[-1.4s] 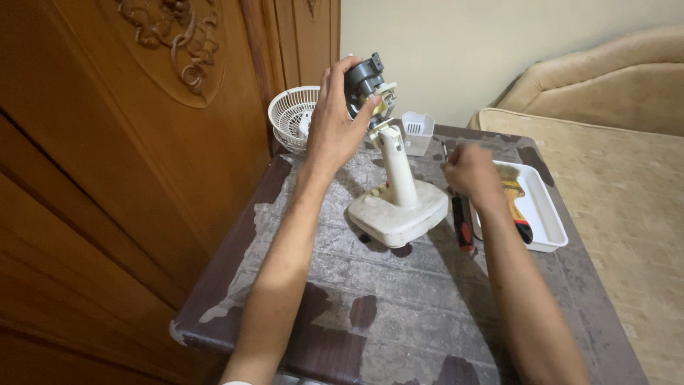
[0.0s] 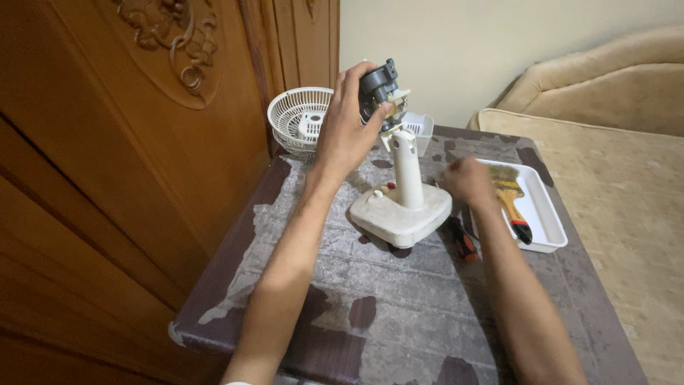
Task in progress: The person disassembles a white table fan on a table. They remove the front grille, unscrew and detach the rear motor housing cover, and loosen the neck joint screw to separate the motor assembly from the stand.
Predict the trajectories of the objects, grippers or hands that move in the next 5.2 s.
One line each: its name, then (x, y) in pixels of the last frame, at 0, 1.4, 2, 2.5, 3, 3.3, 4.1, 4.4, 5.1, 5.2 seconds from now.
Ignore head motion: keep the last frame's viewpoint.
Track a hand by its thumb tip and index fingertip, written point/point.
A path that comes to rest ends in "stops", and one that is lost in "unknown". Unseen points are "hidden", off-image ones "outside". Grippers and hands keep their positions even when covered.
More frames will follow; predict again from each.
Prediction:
small metal screw: hidden (413, 112) (415, 112) (420, 125) (462, 133) hidden hidden hidden hidden hidden
left hand: (391, 107)/(373, 63) (402, 116)/(387, 70) (405, 117)/(389, 71) (408, 122)/(394, 74) (391, 118)/(380, 71) (391, 116)/(380, 70) (389, 117)/(379, 71) (389, 117)/(380, 70) (375, 111)/(373, 69) (369, 109)/(370, 65)
right hand: (438, 172)/(447, 169) (417, 116)/(420, 112) (418, 117)/(421, 115) (426, 123)/(431, 122) (467, 136)/(468, 139) (475, 164)/(481, 170) (478, 199)/(484, 204) (477, 199)/(483, 205) (404, 215)/(395, 186) (402, 216)/(398, 188)

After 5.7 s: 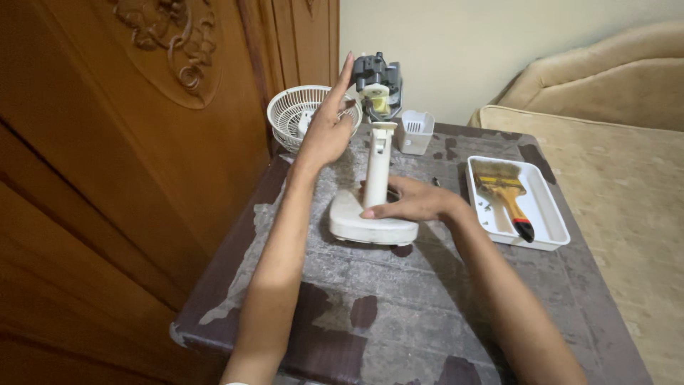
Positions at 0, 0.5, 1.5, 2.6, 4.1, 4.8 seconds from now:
white table fan body with motor: (376, 182) (369, 179) (384, 162) (381, 164) stops
left hand: (351, 116)/(351, 54) (352, 117)/(344, 64) (357, 205)/(361, 175) (367, 172)/(368, 153) (366, 163)/(366, 149) (368, 162)/(364, 153)
right hand: (364, 218)/(362, 191) (357, 210)/(362, 184) (388, 163)/(379, 163) (405, 147)/(386, 156) (412, 142)/(390, 152) (417, 140)/(393, 149)

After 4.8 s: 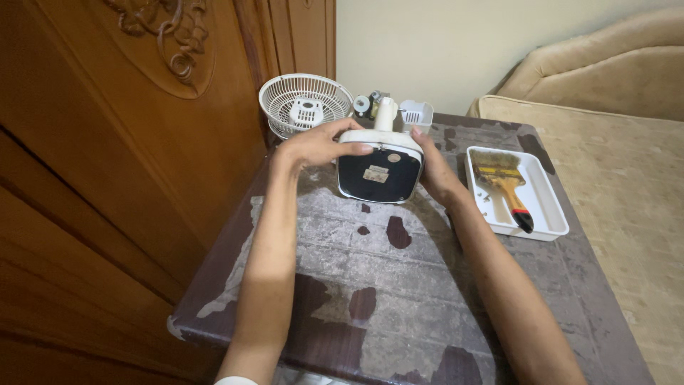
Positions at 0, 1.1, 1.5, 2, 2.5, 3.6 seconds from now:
white table fan body with motor: (381, 157) (378, 159) (378, 158) (386, 160) (392, 157) (403, 127)
red and black screwdriver: hidden hidden (457, 215) (451, 210) (454, 202) (513, 91)
white vented motor housing cover: (417, 115) (436, 117) (439, 124) (445, 133) stops
left hand: (370, 151)/(365, 141) (364, 144)/(363, 139) (365, 136)/(361, 133) (379, 152)/(374, 130) (375, 169)/(385, 110) (387, 124)/(373, 81)
right hand: (420, 128)/(394, 138) (424, 128)/(433, 128) (429, 144)/(443, 134) (446, 218)/(465, 205) (457, 207)/(464, 198) (512, 89)/(556, 72)

